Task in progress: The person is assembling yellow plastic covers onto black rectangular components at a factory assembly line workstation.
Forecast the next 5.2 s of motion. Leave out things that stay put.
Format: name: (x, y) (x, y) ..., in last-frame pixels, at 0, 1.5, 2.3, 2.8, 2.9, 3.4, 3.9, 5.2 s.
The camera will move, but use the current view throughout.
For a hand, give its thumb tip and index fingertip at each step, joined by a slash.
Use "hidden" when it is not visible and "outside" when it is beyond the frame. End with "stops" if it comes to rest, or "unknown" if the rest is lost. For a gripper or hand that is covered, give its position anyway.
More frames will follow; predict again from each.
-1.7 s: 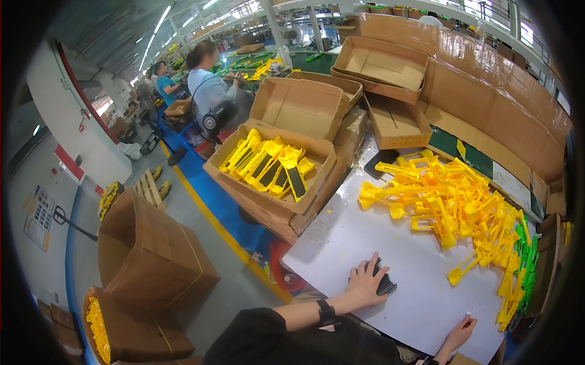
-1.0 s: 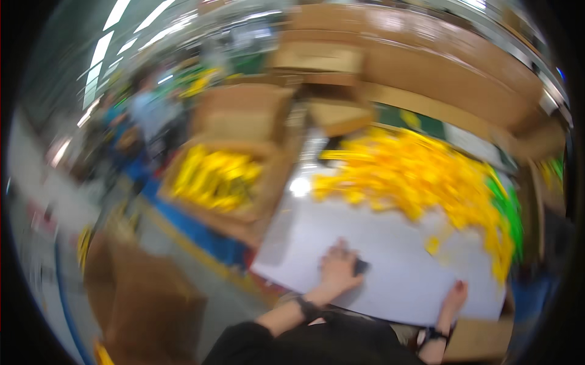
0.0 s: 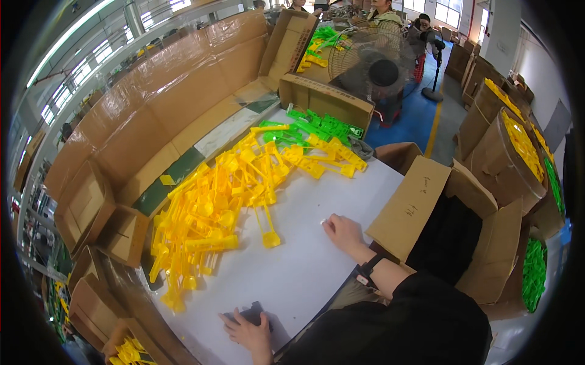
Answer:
left hand: (263, 317)/(234, 312) (258, 315)/(224, 308) (249, 310)/(220, 309) (259, 332)/(220, 306) (256, 337)/(224, 308) (255, 339)/(230, 311) (258, 335)/(232, 311) (261, 339)/(229, 310)
right hand: (325, 224)/(332, 225) (295, 269)/(298, 255) (265, 324)/(236, 307) (259, 327)/(238, 303) (259, 328)/(237, 303) (259, 329)/(238, 306) (260, 329)/(233, 308) (263, 327)/(240, 306)

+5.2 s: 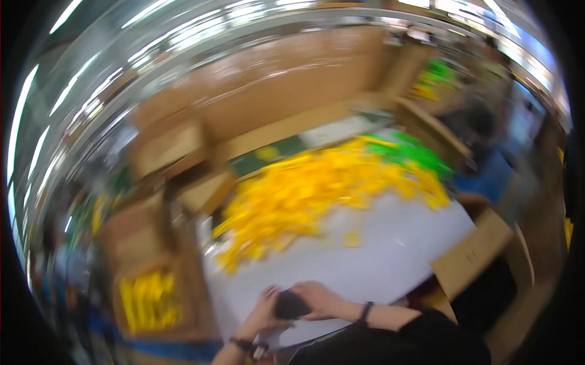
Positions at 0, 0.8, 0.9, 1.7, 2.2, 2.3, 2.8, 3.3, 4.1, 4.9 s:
stack of black rectangular sheets: (291, 306) (301, 297) (301, 297) (304, 297) stops
left hand: (290, 327)/(277, 289) (293, 314)/(288, 281) (293, 314)/(289, 281) (301, 313)/(293, 281) (304, 314)/(298, 283) (305, 311)/(298, 283) (306, 312)/(296, 282) (295, 298)/(289, 282) (293, 292)/(290, 280) (305, 294)/(293, 279)
right hand: (301, 316)/(292, 289) (315, 305)/(304, 279) stops

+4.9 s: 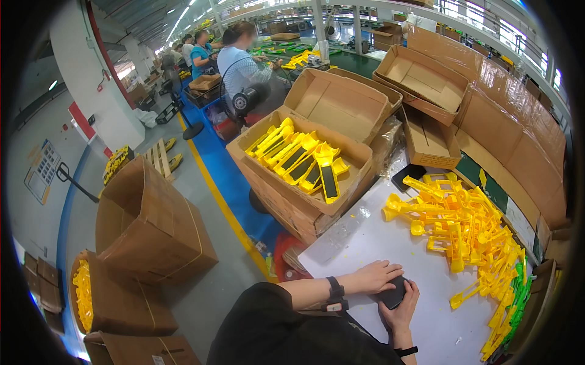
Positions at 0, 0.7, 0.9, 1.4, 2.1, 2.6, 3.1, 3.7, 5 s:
stack of black rectangular sheets: (392, 291) (393, 292) (393, 292) (393, 291) (384, 285) (382, 284) (378, 279) (376, 274) (377, 274)
left hand: (393, 288)/(402, 270) (393, 298)/(402, 271) (393, 298)/(402, 270) (397, 295)/(402, 270) (379, 300)/(391, 276) (375, 304)/(391, 276) (380, 275)/(377, 258) (371, 264)/(370, 249) (381, 278)/(383, 256)
right hand: (383, 303)/(407, 282) (384, 304)/(407, 283) (383, 303)/(407, 283) (382, 304)/(407, 284) (378, 300)/(400, 279) (374, 300)/(400, 278) (372, 297)/(395, 276) (372, 289)/(398, 272) (366, 291)/(394, 267)

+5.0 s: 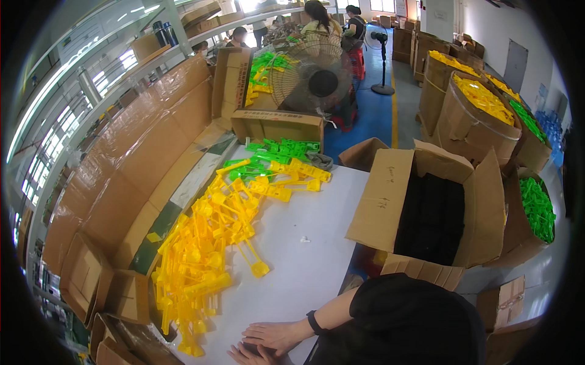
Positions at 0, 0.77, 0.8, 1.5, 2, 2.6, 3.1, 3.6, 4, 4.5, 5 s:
small white scrap: (304, 239) (304, 239) (304, 239) (304, 239) (304, 239) (304, 239) (304, 239) (304, 239) (304, 237) (312, 217) (308, 217)
left hand: (259, 345)/(239, 345) (256, 348)/(234, 346) (256, 347)/(234, 346) (256, 349)/(232, 348) (255, 350)/(232, 348) (262, 343)/(238, 341) (260, 338)/(236, 336) (266, 357)/(242, 359) outside outside outside
right hand: (277, 355)/(245, 339) (273, 358)/(242, 341) (273, 358)/(242, 341) (273, 359)/(241, 342) (271, 358)/(242, 341) (275, 352)/(247, 337) (270, 341)/(249, 328) (292, 302)/(281, 294) (314, 247)/(313, 236) (309, 221)/(309, 212) (305, 222)/(303, 215)

